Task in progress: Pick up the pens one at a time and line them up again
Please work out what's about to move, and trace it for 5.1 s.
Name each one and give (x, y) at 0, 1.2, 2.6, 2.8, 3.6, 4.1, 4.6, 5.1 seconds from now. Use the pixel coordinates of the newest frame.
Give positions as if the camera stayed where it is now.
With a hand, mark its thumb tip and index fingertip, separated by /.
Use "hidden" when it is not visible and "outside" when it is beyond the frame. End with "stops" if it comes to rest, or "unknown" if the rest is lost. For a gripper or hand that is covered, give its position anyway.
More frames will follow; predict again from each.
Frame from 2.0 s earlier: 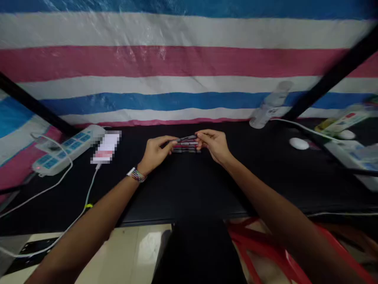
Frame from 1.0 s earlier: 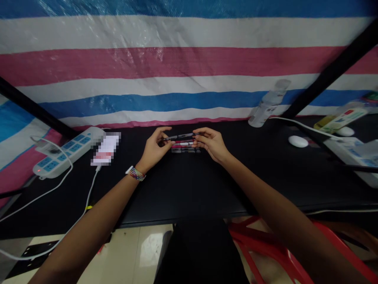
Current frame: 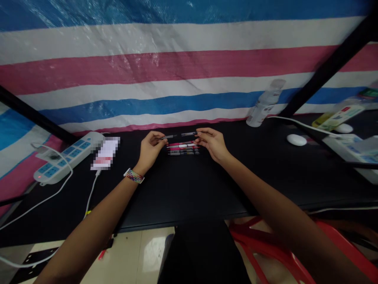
left hand: (167, 139)/(163, 136) (163, 136)/(160, 134) (171, 143)/(170, 133) (168, 138)/(170, 136) (171, 141)/(171, 139) stops
right hand: (196, 132)/(197, 131) (208, 127)/(209, 128) (193, 136)/(192, 134) (192, 137)/(192, 134) (193, 136)/(192, 133) (197, 134)/(192, 131) (196, 135)/(191, 128) (196, 133)/(194, 130)

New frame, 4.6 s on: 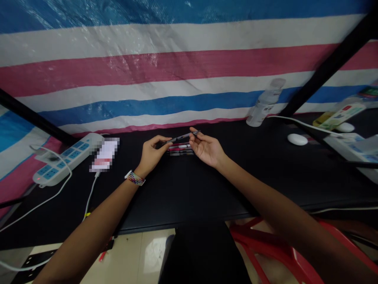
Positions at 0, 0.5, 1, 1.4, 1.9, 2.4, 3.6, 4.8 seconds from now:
right hand: (195, 135)/(191, 128) (195, 133)/(193, 131) (195, 136)/(192, 130) (195, 134)/(193, 128) (197, 130)/(194, 128) (194, 135)/(194, 129) (196, 132)/(194, 129) (191, 138)/(188, 137)

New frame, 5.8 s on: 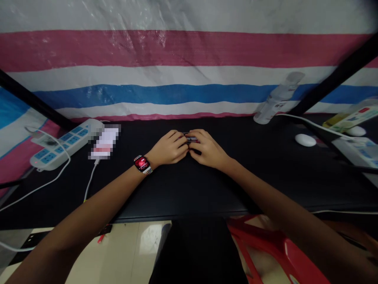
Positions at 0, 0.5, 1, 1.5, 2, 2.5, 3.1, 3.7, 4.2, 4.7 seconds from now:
black gel pen: hidden hidden hidden (186, 141) (186, 134) (187, 134) (187, 134) (185, 134) stops
left hand: (188, 150)/(186, 150) (188, 151)/(186, 152) (186, 152)/(186, 152) (183, 144)/(182, 141) (177, 135)/(177, 135) (177, 135)/(180, 136) (177, 139)/(183, 135) (176, 134)/(173, 146) (174, 131)/(173, 127) (173, 129)/(172, 131)
right hand: (190, 149)/(186, 151) (192, 148)/(189, 150) (190, 150)/(189, 152) (193, 138)/(191, 140) (197, 131)/(197, 131) (197, 134)/(197, 132) (196, 134)/(197, 135) (195, 133)/(196, 133) (198, 130)/(199, 130) (199, 130)/(200, 131)

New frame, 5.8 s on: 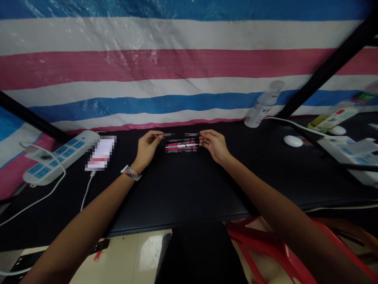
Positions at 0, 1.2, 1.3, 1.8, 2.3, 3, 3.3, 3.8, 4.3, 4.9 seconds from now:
left hand: (163, 136)/(163, 133) (166, 136)/(165, 145) (171, 142)/(169, 141) (171, 142)/(169, 136) (169, 142)/(170, 135) (171, 142)/(173, 141) stops
right hand: (201, 134)/(201, 133) (198, 137)/(199, 136) (195, 139)/(194, 137) (195, 138)/(195, 137) (194, 139)/(194, 138) (195, 138)/(194, 136) (194, 140)/(193, 138) (198, 136)/(191, 134) (198, 137)/(193, 132) (199, 137)/(195, 133)

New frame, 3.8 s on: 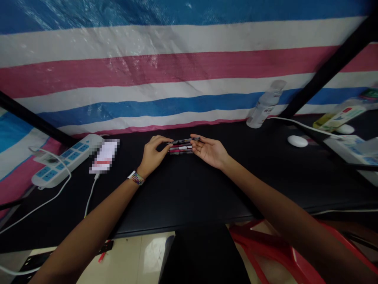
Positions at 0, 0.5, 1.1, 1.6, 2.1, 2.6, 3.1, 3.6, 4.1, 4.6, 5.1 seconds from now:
right hand: (199, 138)/(192, 135) (199, 138)/(194, 134) (200, 138)/(196, 135) (202, 136)/(199, 134) (202, 139)/(202, 135) (204, 137)/(200, 134) (203, 138)/(201, 135) (202, 138)/(198, 133) (201, 138)/(191, 133) stops

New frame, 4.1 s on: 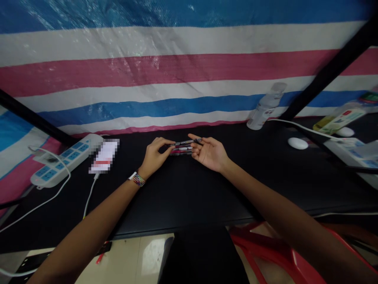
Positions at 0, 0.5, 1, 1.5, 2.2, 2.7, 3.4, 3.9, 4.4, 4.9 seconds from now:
left hand: (175, 146)/(175, 143) (176, 146)/(176, 144) (176, 146)/(176, 143) (176, 147)/(178, 145) (172, 142)/(173, 140) (173, 140)/(176, 138) (173, 140)/(176, 141) (175, 136)/(176, 133) (175, 136)/(176, 134) (177, 141)/(180, 143)
right hand: (201, 139)/(191, 134) (202, 139)/(192, 134) (200, 139)/(192, 133) (202, 134)/(193, 131) (194, 138)/(193, 137) (198, 138)/(194, 137) (197, 139)/(191, 139) (195, 136)/(191, 131) (194, 141)/(188, 132) (194, 147)/(187, 141)

